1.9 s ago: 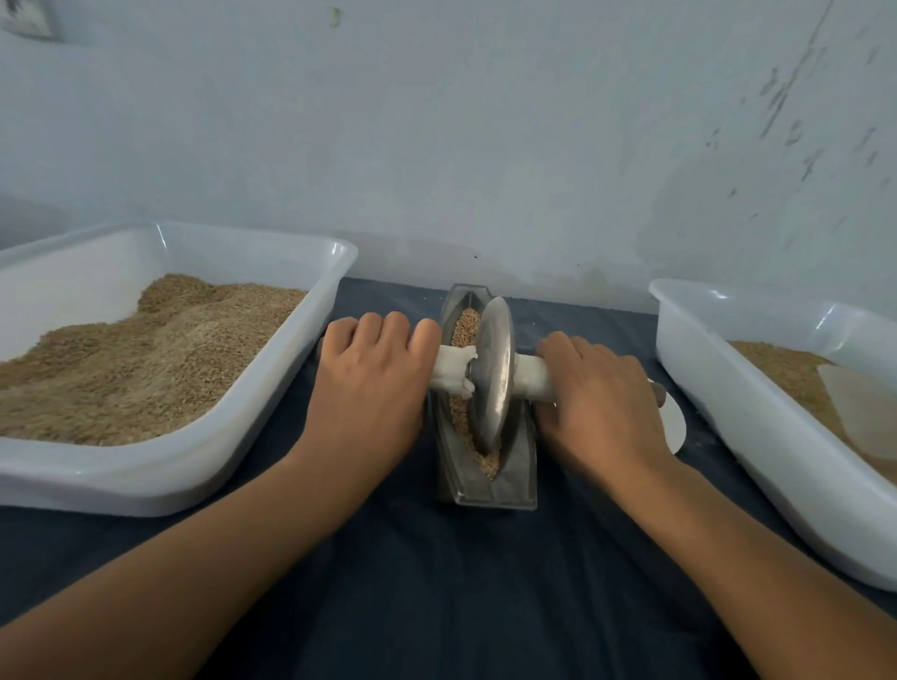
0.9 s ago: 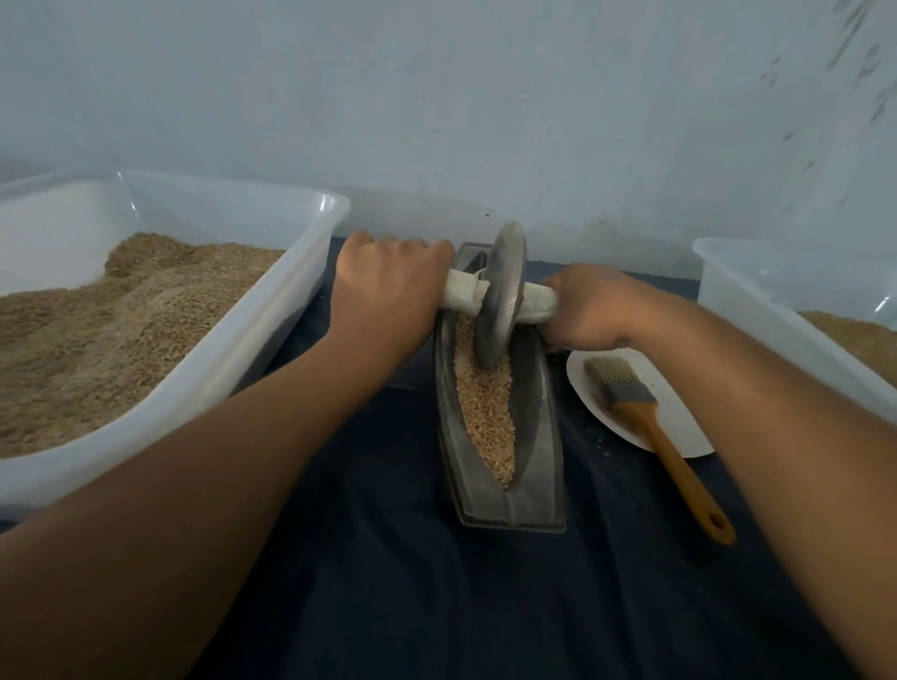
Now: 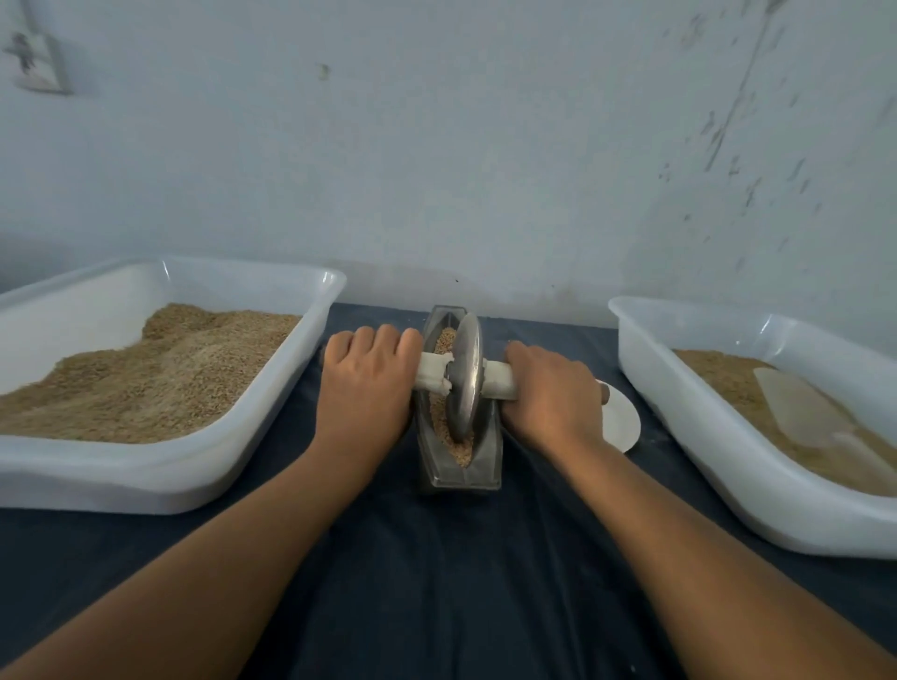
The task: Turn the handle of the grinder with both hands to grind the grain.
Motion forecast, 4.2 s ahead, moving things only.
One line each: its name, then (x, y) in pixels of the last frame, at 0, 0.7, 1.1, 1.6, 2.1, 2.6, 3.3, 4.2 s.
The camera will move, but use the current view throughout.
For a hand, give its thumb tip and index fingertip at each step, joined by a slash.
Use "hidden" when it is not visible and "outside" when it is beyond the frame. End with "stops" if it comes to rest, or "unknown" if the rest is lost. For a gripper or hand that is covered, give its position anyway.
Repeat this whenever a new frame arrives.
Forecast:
metal grinding wheel with white-wrapped handle: (465, 376) (460, 362) (460, 351) (461, 343) (461, 357) (462, 373) (465, 377) (461, 348)
left hand: (382, 360)/(393, 361) (380, 342)/(394, 348) (386, 332)/(399, 339) (390, 321)/(401, 330) (391, 338)/(398, 341) (394, 374)/(397, 358) (395, 377)/(402, 357) (403, 341)/(404, 335)
right hand: (510, 391)/(516, 381) (504, 380)/(503, 371) (503, 381)/(503, 374) (499, 375)/(499, 368) (507, 366)/(507, 361) (520, 381)/(518, 372) (504, 387)/(508, 366) (500, 367)/(495, 351)

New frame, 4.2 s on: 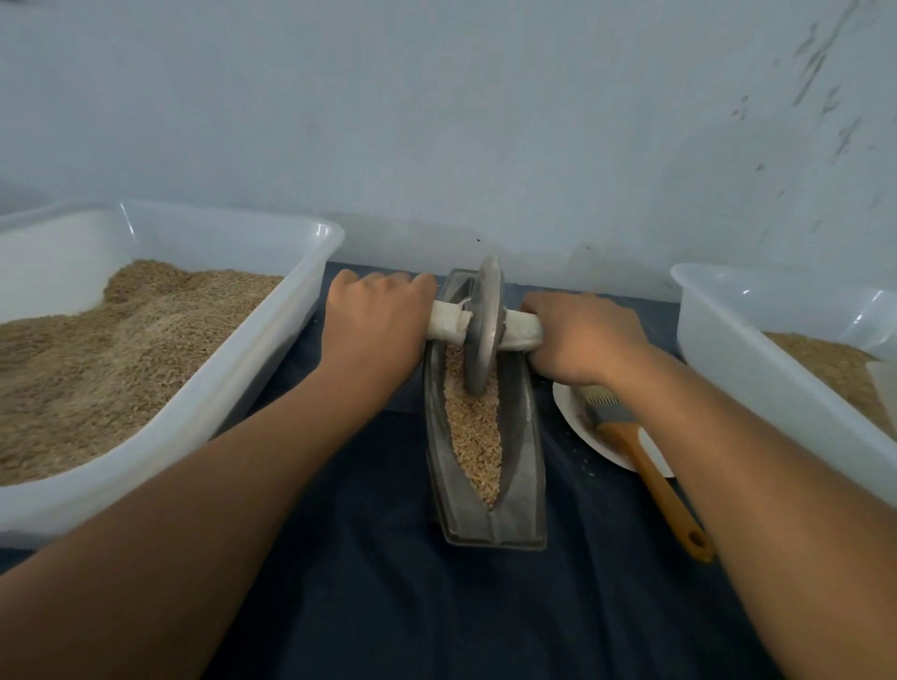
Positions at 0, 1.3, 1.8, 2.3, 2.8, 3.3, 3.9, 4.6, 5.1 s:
metal grinding wheel with white-wrapped handle: (485, 325) (485, 347) (484, 319) (486, 335) (488, 363) (497, 380) (500, 386) (490, 382) (493, 380)
left hand: (412, 314)/(414, 307) (405, 347)/(404, 327) (417, 309)/(415, 301) (403, 328)/(409, 313) (397, 369)/(407, 339) (386, 377)/(399, 356) (366, 396)/(388, 364) (413, 386)/(406, 357) (411, 387)/(407, 353)
right hand: (533, 350)/(528, 330) (533, 358)/(529, 330) (527, 342)/(510, 305) (535, 356)/(523, 327) (544, 383)/(535, 354) (546, 402)/(540, 364) (563, 413)/(550, 373) (554, 411)/(546, 368) (550, 407)/(546, 369)

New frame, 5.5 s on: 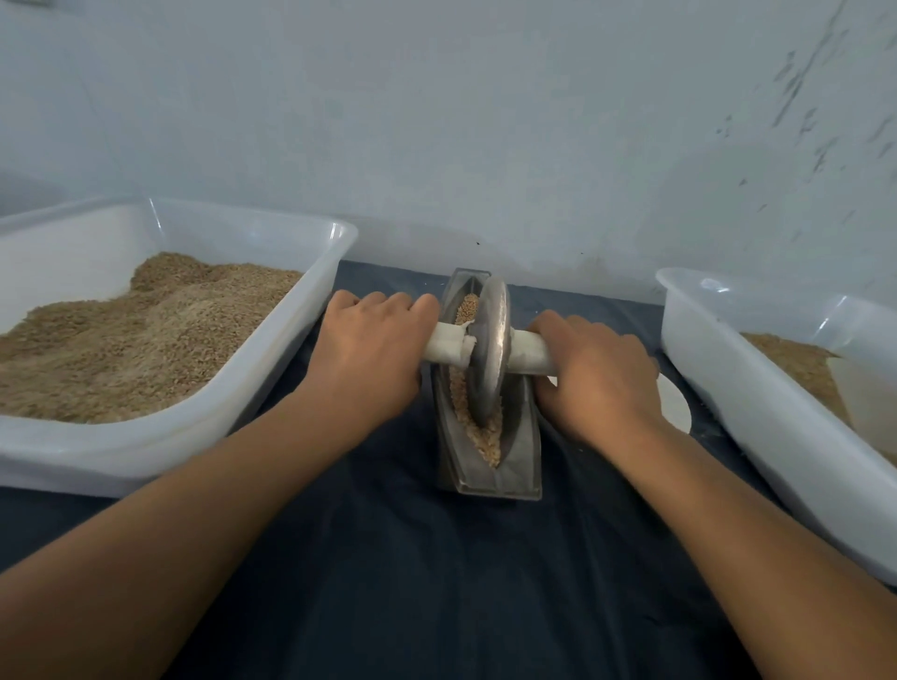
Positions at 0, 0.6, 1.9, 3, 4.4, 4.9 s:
metal grinding wheel with white-wrapped handle: (489, 349) (488, 313) (494, 363) (487, 314) (489, 346) (484, 323)
left hand: (415, 358)/(418, 326) (417, 303)/(424, 292) (419, 376)/(419, 335) (425, 308)/(427, 286) (421, 356)/(429, 320) (418, 317)/(423, 300)
right hand: (535, 363)/(536, 341) (531, 341)/(527, 330) (539, 383)/(537, 318) (527, 338)/(513, 314) (538, 361)/(539, 333) (532, 342)/(526, 326)

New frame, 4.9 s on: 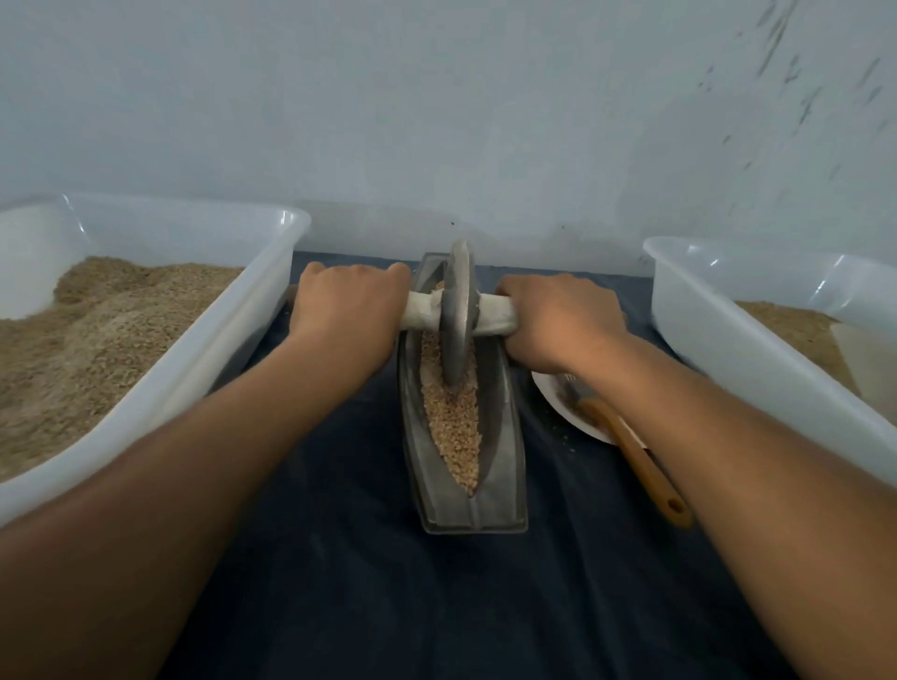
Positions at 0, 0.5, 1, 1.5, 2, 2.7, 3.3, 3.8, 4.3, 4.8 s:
metal grinding wheel with white-wrapped handle: (457, 313) (458, 318) (460, 347) (463, 344) (461, 311) (462, 325) (471, 361) (460, 331) (459, 303) (462, 328)
left hand: (383, 312)/(386, 292) (375, 316)/(385, 297) (379, 357)/(383, 326) (376, 353)/(386, 322) (386, 303)/(392, 293) (374, 332)/(382, 304) (370, 382)/(384, 340) (374, 336)/(387, 309) (385, 296)/(388, 282) (371, 332)/(384, 309)
right hand: (512, 330)/(504, 313) (510, 329)/(503, 309) (518, 358)/(521, 329) (516, 356)/(522, 331) (509, 335)/(509, 318) (509, 343)/(512, 317) (547, 396)/(546, 356) (510, 345)/(511, 312) (507, 326)/(499, 308) (508, 343)/(513, 315)

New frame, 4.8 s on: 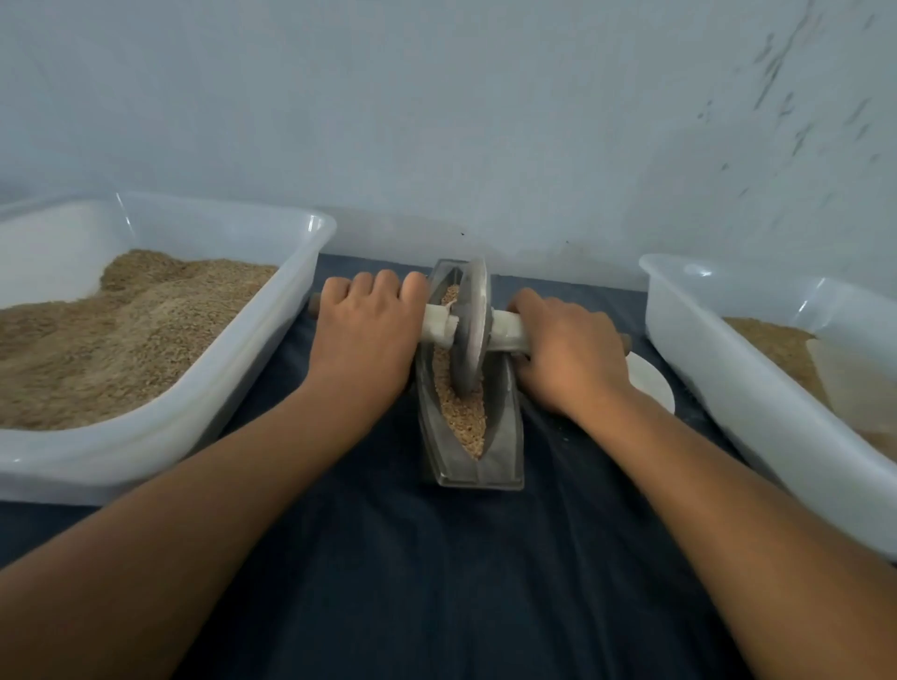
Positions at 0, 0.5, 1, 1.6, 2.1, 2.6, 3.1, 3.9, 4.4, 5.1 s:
metal grinding wheel with white-wrapped handle: (471, 327) (479, 352) (474, 334) (474, 303) (472, 327) (477, 349) (471, 331) (472, 315) (471, 342) (465, 334)
left hand: (390, 327)/(403, 306) (400, 358)/(407, 329) (394, 337)/(404, 311) (402, 287)/(412, 275) (386, 332)/(406, 301) (395, 364)/(409, 318) (401, 339)/(407, 309) (401, 311)/(410, 288) (390, 346)/(403, 318) (389, 347)/(398, 321)
right hand: (512, 343)/(517, 317) (524, 379)/(528, 338) (511, 349)/(516, 322) (508, 331)/(509, 320) (508, 351)/(510, 314) (520, 389)/(525, 330) (511, 350)/(512, 314) (507, 333)/(504, 300) (547, 358)/(533, 331) (513, 340)/(515, 317)

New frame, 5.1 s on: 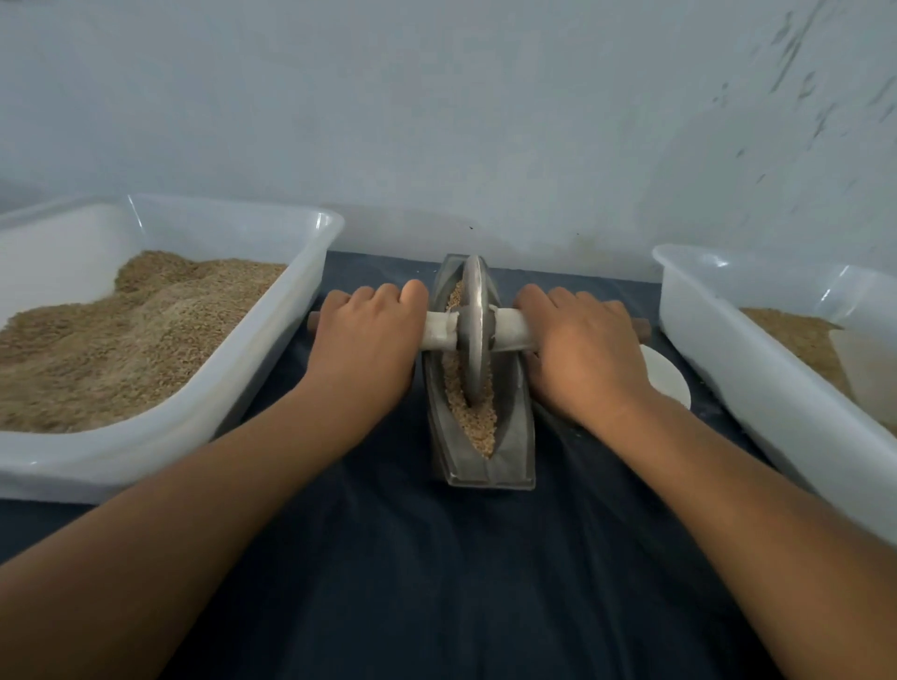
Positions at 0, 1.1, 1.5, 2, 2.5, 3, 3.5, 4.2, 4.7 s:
metal grinding wheel with white-wrapped handle: (475, 329) (479, 327) (477, 345) (480, 329) (475, 298) (477, 323) (482, 348) (479, 308) (477, 312)
left hand: (398, 343)/(407, 317) (399, 330)/(415, 300) (406, 366)/(408, 323) (404, 333)/(411, 306) (410, 292)/(415, 279) (399, 332)/(412, 302) (412, 360)/(408, 323) (406, 303)/(412, 288) (403, 315)/(410, 292)
right hand: (524, 335)/(526, 311) (522, 353)/(529, 313) (532, 370)/(532, 324) (526, 336)/(536, 320) (519, 313)/(520, 301) (517, 337)/(530, 313) (541, 376)/(542, 335) (521, 320)/(519, 293) (523, 321)/(522, 301)

